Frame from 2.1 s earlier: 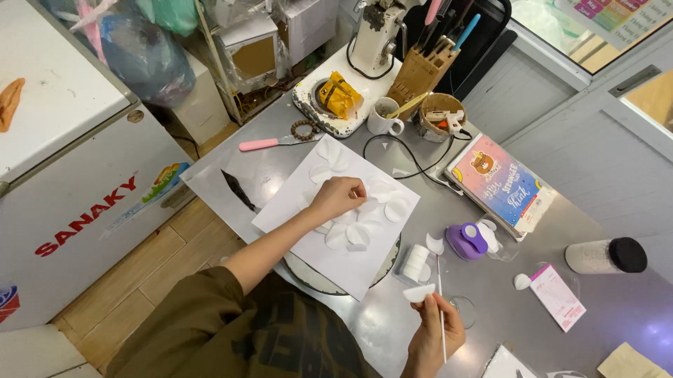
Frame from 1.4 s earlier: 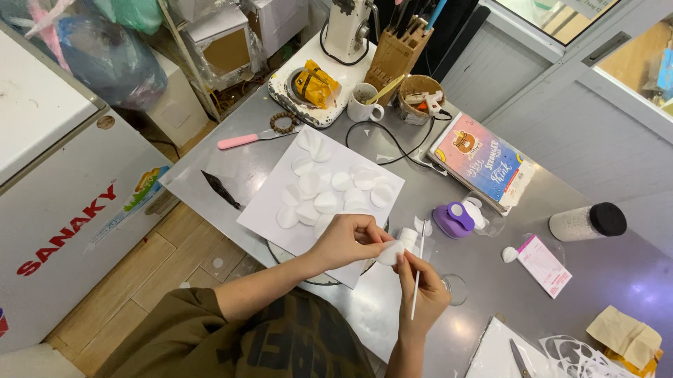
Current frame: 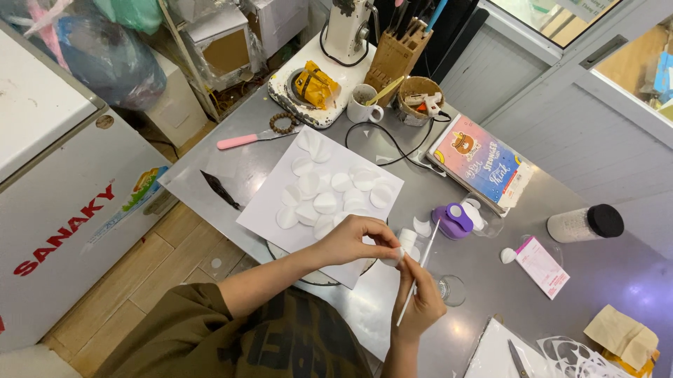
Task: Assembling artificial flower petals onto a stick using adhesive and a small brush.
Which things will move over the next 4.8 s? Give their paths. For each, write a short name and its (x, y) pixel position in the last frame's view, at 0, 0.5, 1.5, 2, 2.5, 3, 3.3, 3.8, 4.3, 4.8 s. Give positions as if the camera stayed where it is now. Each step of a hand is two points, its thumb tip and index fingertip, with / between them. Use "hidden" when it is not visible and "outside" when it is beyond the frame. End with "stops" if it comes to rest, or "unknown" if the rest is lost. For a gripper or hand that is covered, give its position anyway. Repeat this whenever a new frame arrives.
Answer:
thin white paintbrush: (417, 275) (423, 274) (418, 275) (419, 274) (416, 277) (419, 279) (419, 278) (416, 278) (415, 278) (454, 287)
white layered petal bud: (393, 256) (399, 265) (394, 259) (404, 268) (397, 279) (400, 282) (404, 283) (399, 281) (396, 275) (439, 270)
left hand: (393, 256)/(395, 250) (394, 270)/(397, 262) (397, 270)/(397, 253) (394, 276)/(384, 261) (384, 304)/(411, 268) (385, 306)/(410, 269) (385, 306)/(412, 270) (383, 301)/(407, 267) (385, 291)/(403, 255) (381, 297)/(410, 247)
right hand: (404, 263)/(408, 257) (393, 276)/(407, 271) (408, 268)/(403, 266) (418, 273)/(412, 270) (402, 283)/(402, 275) (407, 290)/(408, 283) (416, 297)/(409, 287) (413, 293)/(408, 284) (403, 292)/(406, 280) (436, 280)/(445, 281)

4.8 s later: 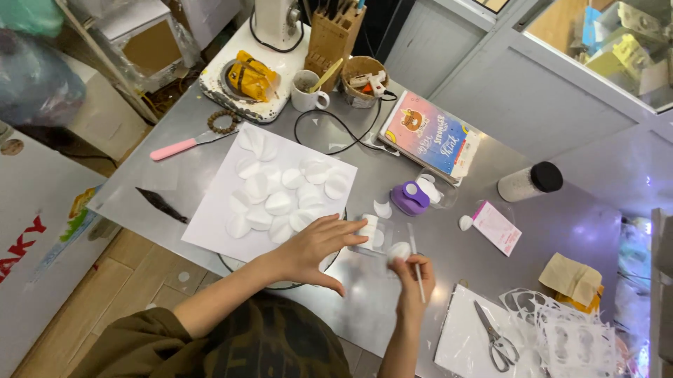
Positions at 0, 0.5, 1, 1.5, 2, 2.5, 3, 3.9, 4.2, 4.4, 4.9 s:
thin white paintbrush: (416, 266) (473, 277) (449, 289) (413, 270) (369, 268) (393, 279) (360, 266) (379, 279) (378, 282) (379, 281) (378, 266)
white layered petal bud: (399, 253) (474, 240) stops
white cupped petal cluster: hidden hidden hidden (278, 175) (341, 258) (363, 263) (329, 246) (348, 267) (345, 271) (345, 270) (349, 252)
left hand: (342, 294)/(364, 239) (297, 217)/(298, 203) (291, 177)/(286, 169) (280, 172)/(277, 171) (326, 222)/(321, 212) (283, 167)/(276, 165) (329, 246)/(332, 233) (347, 218)/(342, 208) (331, 191)/(327, 179) (331, 186)/(327, 181) (350, 246)/(353, 233)
right hand: (399, 262)/(407, 261) (480, 270)/(476, 261) (460, 286)/(450, 281) (413, 251)/(405, 250) (349, 259)/(352, 253) (375, 267)/(381, 261) (343, 252)/(343, 244) (359, 269)/(364, 264) (358, 273)/(364, 268) (359, 271)/(363, 266) (359, 256)/(363, 249)

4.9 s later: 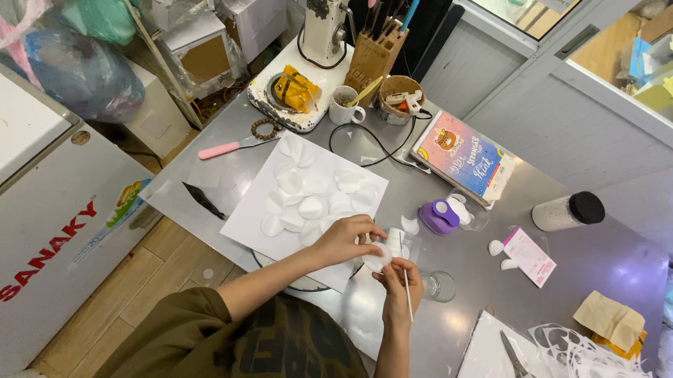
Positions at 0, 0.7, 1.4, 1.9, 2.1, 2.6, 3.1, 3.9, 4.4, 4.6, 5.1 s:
thin white paintbrush: (406, 278) (428, 288) (399, 283) (406, 281) (396, 284) (409, 283) (410, 284) (408, 284) (414, 278) (411, 277) (421, 290)
white cupped petal cluster: (377, 260) (400, 267) (393, 263) (381, 263) (379, 267) (388, 265) (388, 263) (387, 270) (396, 275) (393, 276) (390, 297)
left hand: (380, 254)/(383, 241) (382, 248)/(380, 244) (389, 266)/(392, 254) (383, 257)/(393, 246) (384, 253)/(392, 251) (377, 267)/(396, 249) (376, 270)/(397, 254) (381, 260)/(392, 258) (385, 263)/(399, 259) (383, 262)/(396, 257) (389, 291)/(383, 287)
right hand: (387, 266)/(392, 260) (411, 275)/(413, 270) (402, 264)/(391, 275) (392, 269)/(393, 259) (379, 268)/(383, 259) (390, 270)/(395, 260) (404, 274)/(398, 261) (410, 279)/(401, 269) (416, 286)/(420, 282) (417, 284)/(419, 281) (411, 297)/(419, 291)

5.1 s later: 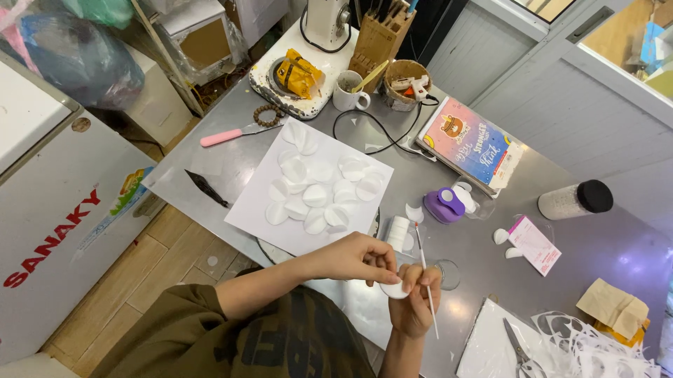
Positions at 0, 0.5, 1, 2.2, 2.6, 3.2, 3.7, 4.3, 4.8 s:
thin white paintbrush: (427, 281) (431, 280) (425, 282) (419, 286) (454, 295) (460, 280) (435, 280) (461, 315) (448, 316)
white cupped petal cluster: (395, 288) (401, 278) (407, 262) (394, 272) (387, 251) (374, 234) (396, 262) (395, 262) (395, 269)
left hand: (395, 282)/(389, 278) (398, 277)/(394, 274) (398, 261)/(394, 254) (380, 274)/(390, 260) (375, 245)/(388, 242) (360, 222)/(375, 226) (382, 245)/(399, 255) (382, 248)/(396, 254) (382, 254)/(397, 258)
right hand: (417, 288)/(424, 282) (414, 283)/(421, 270) (409, 270)/(420, 269) (393, 281)/(400, 274) (439, 279)/(444, 260) (458, 275)/(460, 279) (398, 292)/(419, 276) (485, 355)/(462, 318) (457, 330)/(437, 301)

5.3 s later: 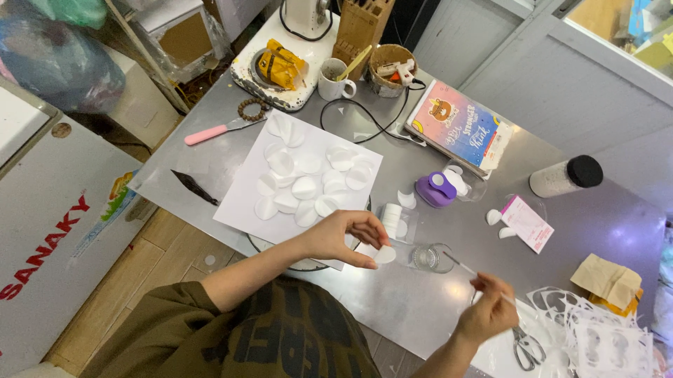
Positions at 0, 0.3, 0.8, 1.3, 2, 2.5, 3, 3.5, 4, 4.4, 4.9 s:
thin white paintbrush: (484, 281) (448, 271) (435, 303) (420, 307) (419, 313) (414, 283) (424, 285) (419, 277) (414, 276) (400, 272) (392, 263)
white cupped petal cluster: (383, 253) (366, 259) hidden hidden hidden (396, 285) (402, 273) (396, 264) (389, 261) (375, 257) (366, 245)
single white petal: hidden hidden hidden hidden hidden hidden hidden hidden hidden (338, 222) (364, 242)
left hand: (372, 263)/(383, 239) (361, 275)/(388, 236) (358, 279)/(406, 248) (356, 279)/(404, 248) (357, 279)/(406, 250) (381, 295)/(406, 259) (315, 188)/(311, 186) (304, 188)/(298, 183) (323, 211)/(331, 205) (344, 228)/(333, 226) (362, 240)/(353, 241)
right hand: (498, 279)/(482, 276) (442, 261)/(444, 263) (432, 295)/(422, 283) (423, 303)/(409, 294) (421, 310)/(408, 300) (415, 291)/(403, 279) (412, 278)/(409, 274) (405, 271)/(402, 264) (398, 268)/(397, 264) (384, 265)/(383, 260) (373, 254)/(373, 249)

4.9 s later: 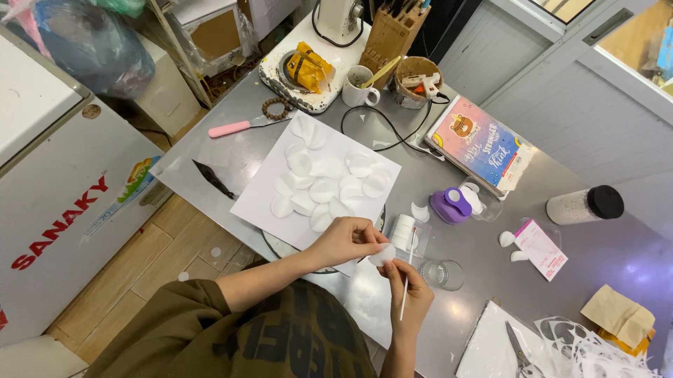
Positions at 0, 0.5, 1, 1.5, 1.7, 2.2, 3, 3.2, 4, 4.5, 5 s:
thin white paintbrush: (407, 275) (406, 274) (404, 280) (408, 286) (417, 275) (405, 273) (385, 265) (383, 225) (415, 267) (418, 249) (424, 250)
white cupped petal cluster: (383, 255) (385, 254) (381, 257) (380, 262) (379, 263) (370, 259) (366, 237) (365, 208) (382, 250) (393, 231) (399, 241)
single white petal: (381, 252) (384, 252) (381, 255) (380, 260) (379, 261) (364, 260) (339, 247) stops
single white petal: hidden hidden hidden hidden hidden (364, 166) (364, 166) (364, 166) (375, 171) (383, 174) (391, 226)
left hand: (379, 249)/(370, 250) (380, 252)/(372, 253) (381, 250)/(386, 246) (385, 260)/(384, 256) (384, 260)/(385, 257) (373, 250)/(376, 244) (320, 182)/(318, 182) (329, 187)/(322, 181) (385, 167)/(387, 166) (381, 173)/(394, 166) (383, 220)/(387, 215)
right hand: (389, 265)/(389, 260) (389, 263)/(389, 258) (385, 266)/(390, 261) (387, 271)/(393, 264) (389, 270)/(400, 273) (380, 265)/(389, 272) (370, 247)/(375, 242) (364, 215)/(374, 213) (394, 256)/(398, 258) (398, 238)/(402, 238) (405, 244)/(406, 240)

